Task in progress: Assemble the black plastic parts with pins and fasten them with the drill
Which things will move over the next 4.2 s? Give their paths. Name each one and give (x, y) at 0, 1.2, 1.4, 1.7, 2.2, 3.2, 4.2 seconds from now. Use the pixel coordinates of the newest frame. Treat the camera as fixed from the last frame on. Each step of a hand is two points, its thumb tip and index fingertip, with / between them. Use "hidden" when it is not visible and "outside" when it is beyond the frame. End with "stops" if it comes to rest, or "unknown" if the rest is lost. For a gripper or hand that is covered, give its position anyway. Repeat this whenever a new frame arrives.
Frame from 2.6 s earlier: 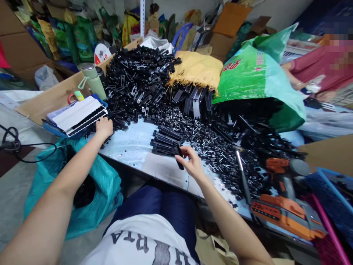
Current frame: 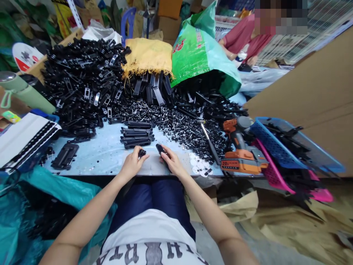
black plastic pronged bar: (163, 152) (153, 160) (151, 164) (156, 164) (152, 160) (145, 163) (157, 161)
small black plastic latch: (142, 153) (142, 154) hidden hidden hidden hidden (149, 169)
long thin black plastic strip: hidden hidden hidden hidden (188, 123) (171, 168) (175, 170)
left hand: (147, 154)/(145, 150) (143, 156)/(140, 149) (143, 163)/(143, 152) (149, 163)/(157, 158) (152, 154)/(149, 142) (166, 169)/(161, 159) (169, 133)/(169, 133)
right hand: (162, 153)/(159, 145) (155, 151)/(152, 141) (178, 123)/(178, 118) (201, 109)/(204, 103) (206, 121)/(207, 121) (171, 172)/(174, 168) (177, 158)/(176, 154)

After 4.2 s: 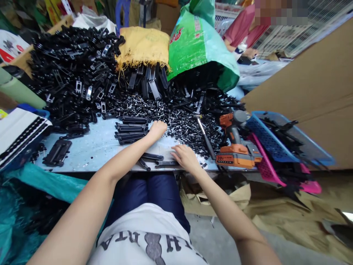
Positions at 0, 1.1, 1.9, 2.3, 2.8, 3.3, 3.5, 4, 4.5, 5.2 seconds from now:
black plastic pronged bar: (152, 157) (154, 157) (150, 156) (149, 156) (150, 156) (150, 157) (149, 155) (139, 157) (139, 156) (148, 158)
left hand: (164, 128)/(165, 128) (163, 138)/(165, 138) (129, 151)/(136, 153) (130, 151)/(138, 149) (135, 154)/(141, 150) (135, 153)/(141, 151) (135, 154)/(141, 149) (142, 164)/(138, 167) (141, 165)/(140, 167) (160, 169)/(158, 157)
right hand: (172, 153)/(172, 149) (162, 156)/(162, 156) (164, 166)/(161, 156) (164, 166)/(161, 156) (165, 167)/(161, 156) (166, 166)/(162, 156) (160, 163)/(156, 154) (138, 159)/(133, 150) (137, 160)/(134, 152) (165, 168)/(161, 158)

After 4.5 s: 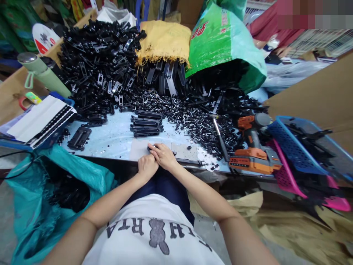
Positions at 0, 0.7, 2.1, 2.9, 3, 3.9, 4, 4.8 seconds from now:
black plastic pronged bar: (151, 150) (160, 153) (143, 143) stops
long thin black plastic strip: (186, 162) (177, 158) (144, 138) stops
black plastic pronged bar: (172, 86) (172, 86) (169, 82) (173, 158) (175, 153) (171, 148) (170, 147) (163, 157)
left hand: (153, 158)/(151, 161) (172, 165)/(170, 153) (130, 115)/(124, 111) (129, 140)/(134, 143) (144, 155)/(149, 158) (162, 149)/(165, 141) (161, 149)/(163, 139) (159, 159)/(168, 156)
right hand: (151, 153)/(147, 146) (176, 164)/(173, 154) (170, 93)/(172, 88) (182, 155)/(174, 151) (181, 149)/(175, 143) (169, 149)/(166, 138) (168, 150)/(167, 137) (187, 120)/(187, 111)

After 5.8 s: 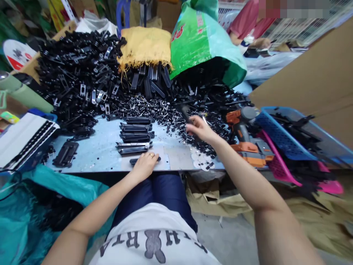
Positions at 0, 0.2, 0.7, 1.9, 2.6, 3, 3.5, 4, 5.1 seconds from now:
black plastic pronged bar: (145, 160) (144, 161) (143, 161) (158, 157) (157, 159) (157, 158) (155, 157) (154, 159) (143, 161)
long thin black plastic strip: (185, 116) (171, 169) (169, 167) (177, 165) (177, 165) (177, 165) (179, 164) (176, 162) (172, 167)
left hand: (156, 163)/(158, 157) (158, 162)/(159, 158) (162, 174)/(158, 157) (152, 141)/(154, 141) (144, 158)/(145, 156) (143, 158)/(148, 150) (167, 170)/(165, 157) (169, 167)/(167, 157) (152, 168)/(148, 172)
right hand: (187, 125)/(186, 123) (175, 172)/(176, 166) (168, 172)/(172, 168) (173, 131)/(171, 131) (172, 154)/(172, 156) (170, 156)/(170, 158) (173, 164)/(167, 156) (174, 167)/(168, 157) (146, 162)/(138, 154)

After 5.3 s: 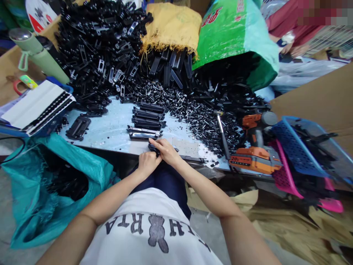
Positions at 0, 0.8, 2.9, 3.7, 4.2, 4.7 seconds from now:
orange and grey cordless drill: (257, 144) (257, 144) (264, 129) (173, 91) (165, 96) (167, 106)
left hand: (158, 156)/(154, 160) (156, 155)/(152, 161) (170, 126)/(158, 110) (172, 130)/(160, 111) (171, 130)/(160, 111) (166, 142)/(158, 124)
right hand: (161, 148)/(149, 140) (157, 149)/(148, 141) (243, 114)/(245, 114) (150, 98)/(153, 95) (142, 104)/(146, 101) (147, 119)/(151, 117)

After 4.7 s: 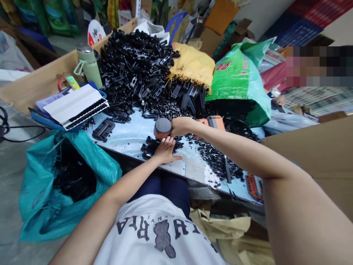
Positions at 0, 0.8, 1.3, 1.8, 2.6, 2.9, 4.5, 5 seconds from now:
orange and grey cordless drill: (185, 127) hidden hidden hidden (208, 135) (205, 137) hidden hidden
left hand: (183, 159)/(176, 141) (182, 157)/(176, 141) (176, 147)/(167, 134) (175, 134)/(175, 127) (173, 149)/(169, 139) (173, 154)/(169, 141) (170, 162)/(170, 148) (167, 164)/(172, 159)

